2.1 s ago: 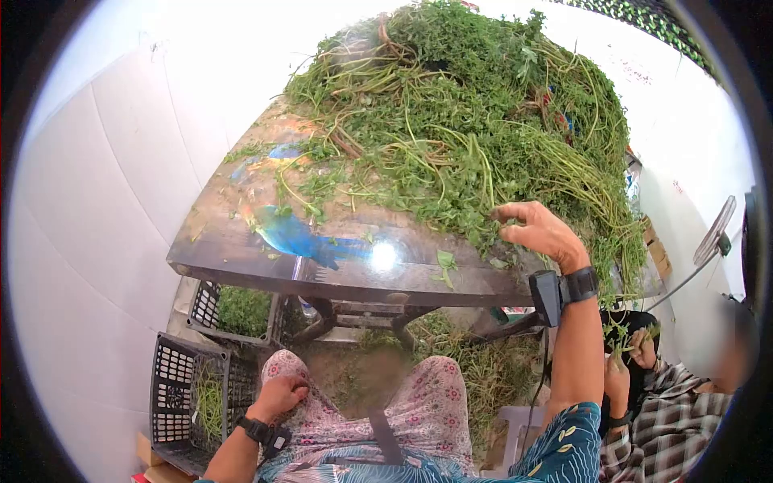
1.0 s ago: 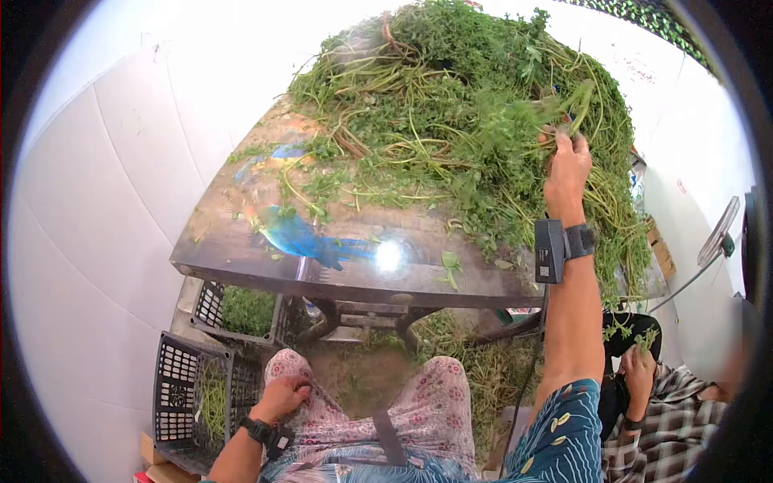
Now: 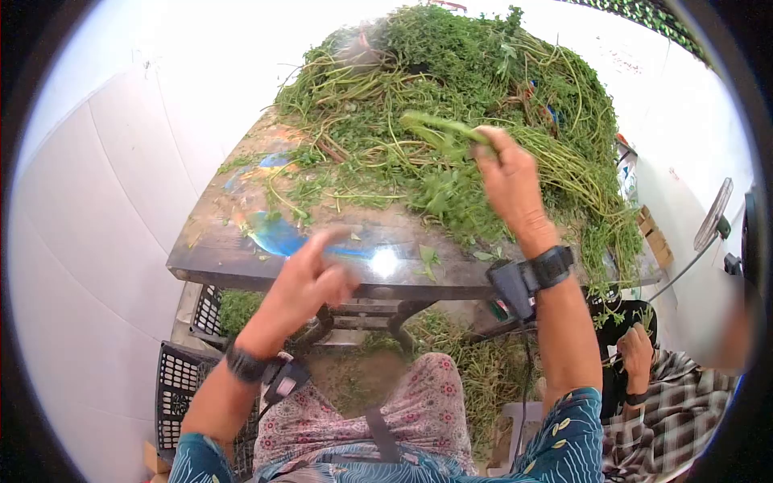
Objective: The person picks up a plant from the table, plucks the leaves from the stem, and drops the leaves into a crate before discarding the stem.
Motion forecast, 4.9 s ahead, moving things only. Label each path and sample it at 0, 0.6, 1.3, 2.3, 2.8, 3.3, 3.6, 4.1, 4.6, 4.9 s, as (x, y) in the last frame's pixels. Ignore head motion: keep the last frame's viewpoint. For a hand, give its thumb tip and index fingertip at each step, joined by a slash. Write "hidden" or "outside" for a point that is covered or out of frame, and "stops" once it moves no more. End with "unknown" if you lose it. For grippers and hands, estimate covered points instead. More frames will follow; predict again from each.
long green plant stem: hidden (327, 169) (317, 186) (334, 264) (348, 314) (335, 363) (341, 374) (374, 384) (366, 360) (368, 357)
bunch of leafy green stalks: (469, 157) (535, 167) (446, 221) (461, 166) (468, 220) stops
left hand: (343, 271)/(347, 239) (295, 171)/(310, 164) (279, 166)/(301, 156) (304, 242)/(337, 235) (354, 306)/(371, 291) (342, 369)/(335, 363) (348, 381)/(347, 375) (379, 387)/(382, 387) (360, 383)/(356, 362) (366, 380)/(370, 383)
right hand: (479, 149)/(477, 132) (552, 159)/(553, 144) (431, 223)/(429, 210) (480, 162)/(480, 134) (377, 330)/(374, 316) (356, 371)/(353, 364) (365, 369)/(353, 370) (368, 398)/(352, 386) (371, 364)/(364, 363) (373, 358)/(366, 354)

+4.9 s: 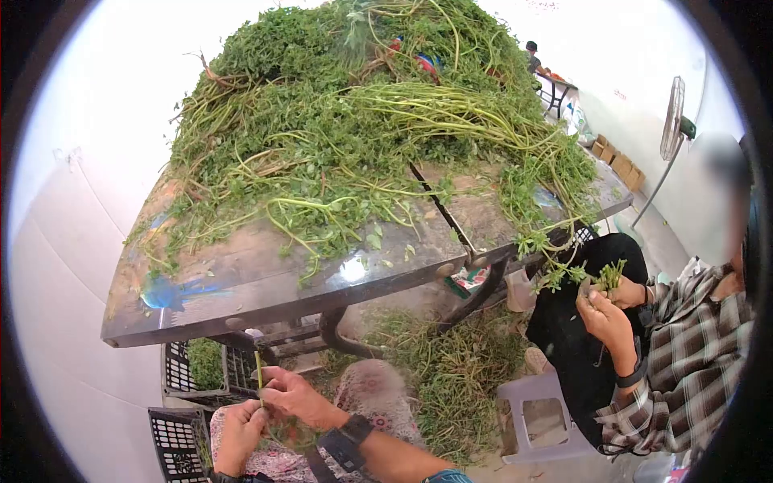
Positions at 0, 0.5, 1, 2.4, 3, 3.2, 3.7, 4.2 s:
long green plant stem: (260, 389) (263, 382) (264, 388) (251, 379) (245, 385) (247, 383) (253, 388) (235, 382)
left hand: (262, 412)/(270, 414) (256, 397)/(264, 402) (261, 403)/(267, 403) (250, 395)/(255, 393) (243, 396)/(253, 390) (247, 399)/(256, 397) (255, 403)/(261, 396) (238, 398)/(246, 396)
right hand: (263, 390)/(259, 386) (267, 384)/(269, 384) (269, 379)/(272, 375) (268, 392)/(267, 388) (255, 409)/(249, 410) (256, 410)/(251, 409) (263, 405)/(258, 402) (282, 372)/(279, 374)

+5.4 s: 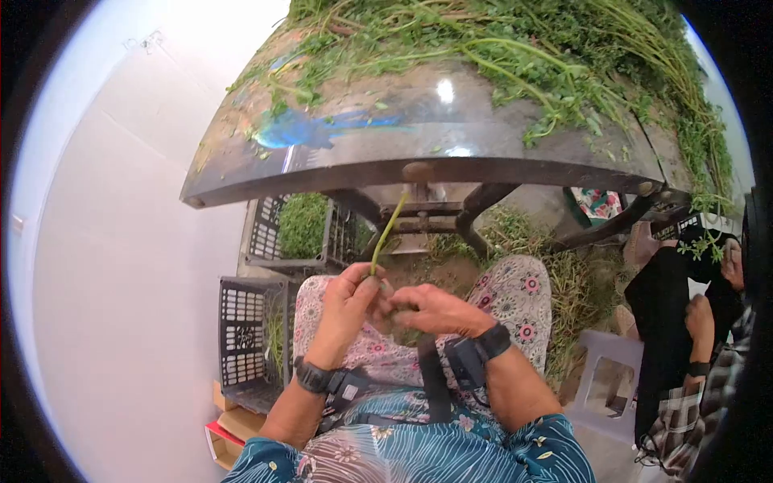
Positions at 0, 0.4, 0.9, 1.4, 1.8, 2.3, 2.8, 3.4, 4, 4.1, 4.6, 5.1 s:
long green plant stem: (376, 256) (377, 266) (395, 273) (377, 257) (373, 255) (367, 257) (338, 253) (346, 252) (346, 253) (343, 253) (346, 253) (353, 257)
handful of green leaves: (405, 309) hidden hidden hidden hidden hidden (439, 284) (397, 294) (405, 299) (412, 296) hidden hidden
left hand: (376, 277)/(383, 274) (385, 290)/(386, 288) (384, 303)/(376, 297) (380, 298)/(374, 294) (377, 293)/(375, 292) (378, 288)/(377, 289) (363, 273)/(362, 276) (380, 279)/(378, 277) stops
right hand: (397, 321)/(386, 303) (396, 311)/(392, 297) (394, 310)/(388, 301) (398, 288)/(394, 278) (394, 305)/(385, 299) (402, 288)/(399, 276) (430, 266)/(429, 260) (393, 294)/(389, 292) (390, 298)/(387, 300) (400, 284)/(395, 286) (398, 287)/(395, 285) (395, 289)/(394, 287)

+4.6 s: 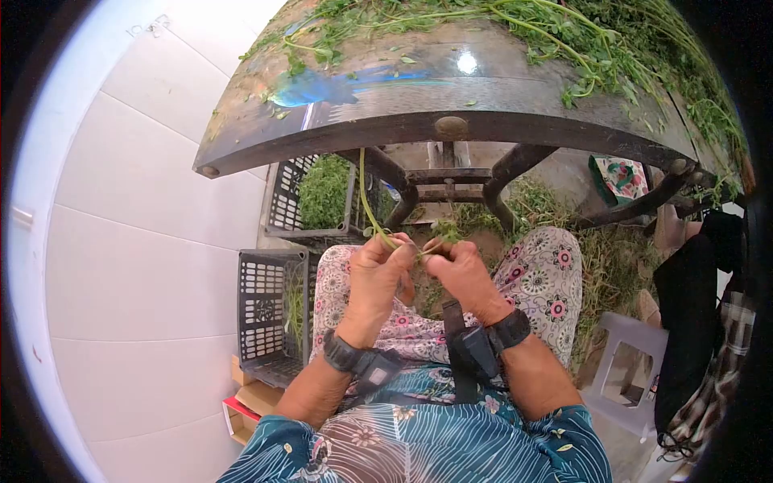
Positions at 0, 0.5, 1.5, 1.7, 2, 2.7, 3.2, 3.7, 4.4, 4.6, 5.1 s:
long green plant stem: (371, 217) (378, 222) (429, 230) (436, 236) (436, 239) (439, 256) (391, 229) (407, 223) (264, 271) (244, 306) hidden
handful of green leaves: hidden hidden (456, 256) (452, 262) (483, 235) (457, 254) (438, 268) (450, 252) (475, 240) (467, 244) (416, 277)
left hand: (407, 245)/(408, 243) (409, 246)/(410, 244) (427, 267)/(430, 272) (432, 273)/(436, 282) (429, 274)/(432, 280) (432, 280)/(432, 285) (399, 243)/(406, 251) (414, 260)/(418, 267) (272, 312)/(282, 312) (256, 326)/(257, 322) (356, 271)/(374, 265)
right hand: (426, 255)/(422, 253) (423, 257)/(421, 255) (451, 231)/(444, 236) (436, 246)/(430, 246) (478, 212)/(472, 217) (450, 234)/(446, 228) (433, 270)/(428, 265) (448, 252)/(441, 239) (478, 232)/(470, 221) (472, 222)/(461, 219) (414, 255)/(407, 256)

